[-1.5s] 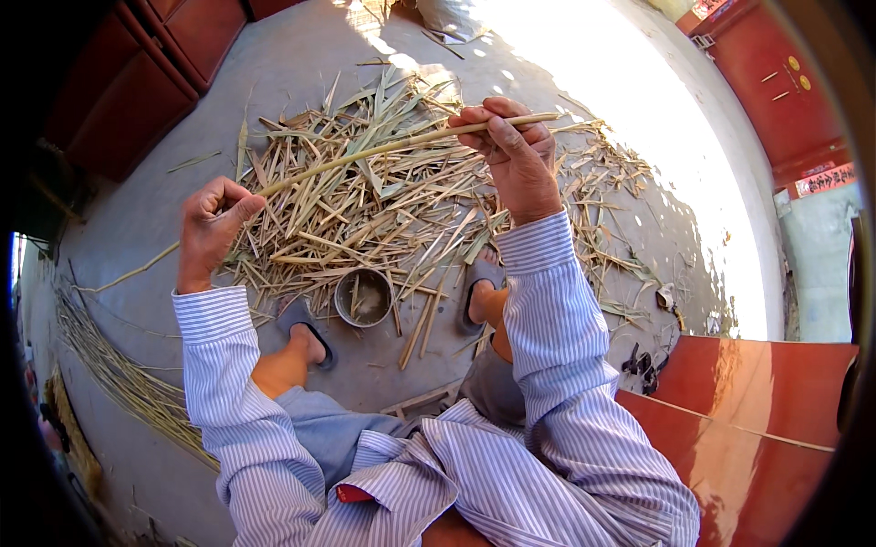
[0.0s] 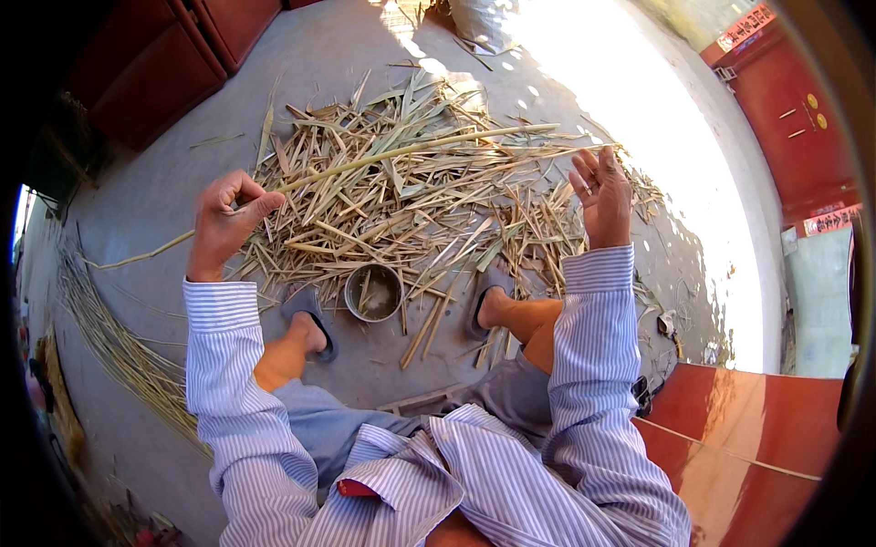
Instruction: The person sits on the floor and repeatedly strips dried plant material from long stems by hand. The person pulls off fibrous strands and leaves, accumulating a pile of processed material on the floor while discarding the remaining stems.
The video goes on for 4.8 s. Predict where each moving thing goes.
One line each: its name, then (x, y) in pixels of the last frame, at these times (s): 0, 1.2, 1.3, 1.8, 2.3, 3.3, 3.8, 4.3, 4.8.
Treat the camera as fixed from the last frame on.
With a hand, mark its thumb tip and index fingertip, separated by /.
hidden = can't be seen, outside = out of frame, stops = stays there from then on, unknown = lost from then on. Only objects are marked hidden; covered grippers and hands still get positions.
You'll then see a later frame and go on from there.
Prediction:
thin yellow-green reed stem: (308, 179) (239, 291) (230, 316) (209, 423) hidden hidden hidden hidden hidden
long brown reed stem with dry sheaths: hidden hidden hidden hidden hidden (452, 181) (452, 181) (465, 183) (484, 144)
left hand: (286, 198)/(264, 204) (250, 299)/(241, 301) (253, 316)/(245, 319) (267, 473)/(268, 461) (263, 313)/(263, 305) (251, 367)/(247, 354) (249, 379)/(246, 371) (242, 384)/(239, 378) (234, 257)/(228, 243)
right hand: (612, 156)/(599, 153) (393, 246)/(391, 234) (349, 284)/(344, 263) (435, 211)/(438, 218) (430, 234)/(434, 230) (458, 210)/(467, 216) (442, 208)/(444, 214) (412, 203)/(426, 210) (506, 132)/(507, 133)

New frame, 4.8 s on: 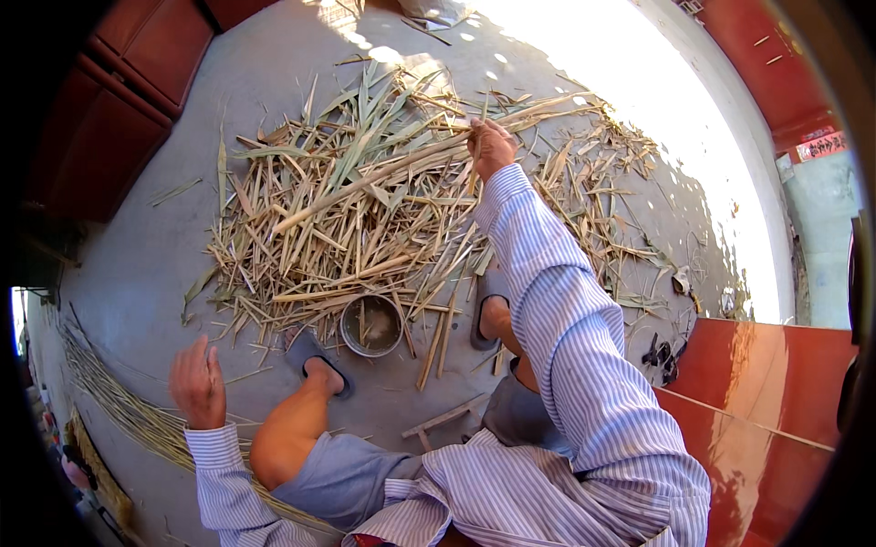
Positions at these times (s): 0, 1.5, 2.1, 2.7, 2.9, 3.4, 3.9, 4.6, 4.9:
long brown reed stem with dry sheaths: (452, 141) (403, 247) (382, 211) (357, 213) (341, 223) (448, 179) (562, 111) (412, 174) (415, 175)
left hand: (212, 352)/(201, 339) (313, 297)/(290, 289) (376, 325)/(359, 316) (390, 293)/(391, 289) (400, 254)/(401, 234) (342, 246)/(323, 227) (296, 228)/(299, 231) (322, 234)/(302, 221) (323, 238)/(301, 226)
right hand: (474, 119)/(476, 119) (470, 139)/(450, 154) (486, 149)/(478, 152) (481, 140)/(480, 146) (463, 144)/(460, 153) (450, 143)/(445, 153) (432, 159)/(427, 158) (476, 126)/(459, 125) (476, 125)/(460, 124)

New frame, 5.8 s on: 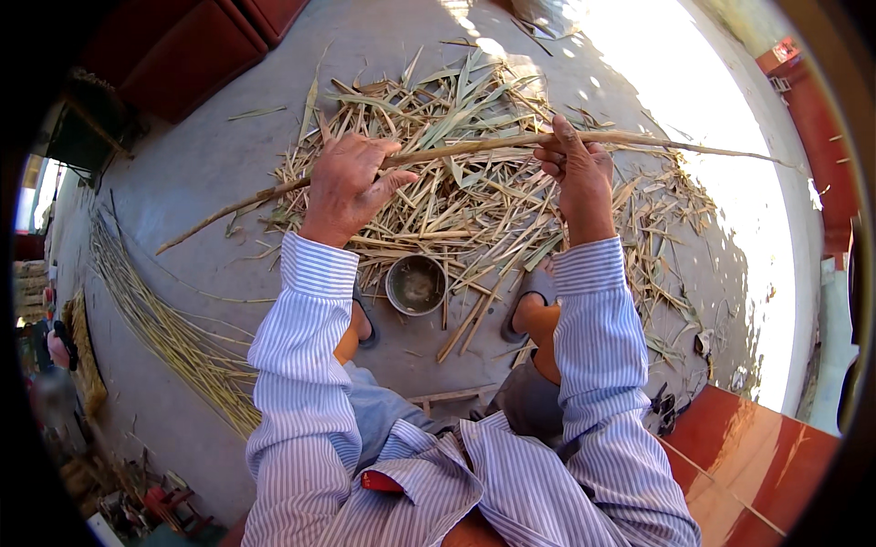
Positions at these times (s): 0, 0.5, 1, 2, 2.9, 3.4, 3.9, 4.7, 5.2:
long brown reed stem with dry sheaths: (472, 146) (517, 149) (519, 146) (519, 159) (511, 154) (504, 148) (483, 145) (478, 161) (490, 164)
left hand: (410, 171)/(392, 146) (411, 154)/(398, 149) (384, 189)/(366, 182) (447, 201)/(439, 185) (425, 189)/(419, 179) (417, 180)/(408, 169) (341, 128)/(314, 116) (409, 160)/(384, 140) (393, 145)/(381, 141)
right hand: (562, 120)/(552, 133) (559, 127)/(550, 132) (605, 129)/(594, 131) (570, 145)/(565, 139) (604, 140)/(598, 127) (603, 131)/(591, 123) (611, 128)/(600, 127) (603, 126)/(598, 136) (596, 126)/(590, 136)

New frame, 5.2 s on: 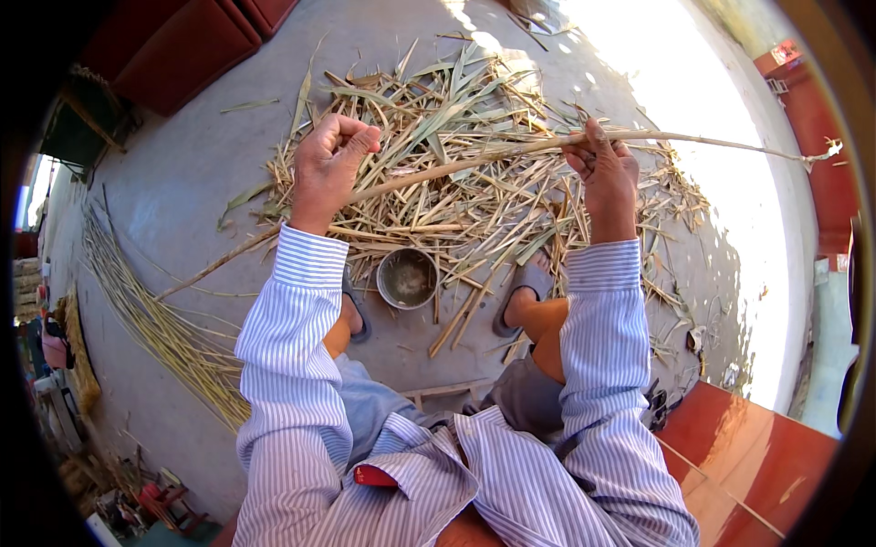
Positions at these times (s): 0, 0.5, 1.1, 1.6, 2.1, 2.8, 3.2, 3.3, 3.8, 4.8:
long brown reed stem with dry sheaths: (486, 157) (487, 157) (514, 137) (481, 149) (446, 157) (500, 144) (495, 142) (488, 142) (490, 140) (475, 119)
left hand: (388, 137)/(376, 132) (382, 145)/(375, 145) (384, 164)/(369, 158) (432, 172)/(422, 164) (298, 110)/(279, 111) (415, 132)/(399, 119) (383, 163)/(373, 159) (390, 162)/(380, 156) (467, 146)/(461, 141) (254, 158)/(257, 168)
right hand: (594, 121)/(587, 131) (593, 123)/(586, 133) (591, 120)/(577, 126) (552, 128)/(537, 127) (591, 135)/(575, 135) (564, 128)/(549, 131) (590, 130)/(577, 132) (586, 133)/(574, 135) (569, 133)/(561, 137) (691, 160)/(682, 156)

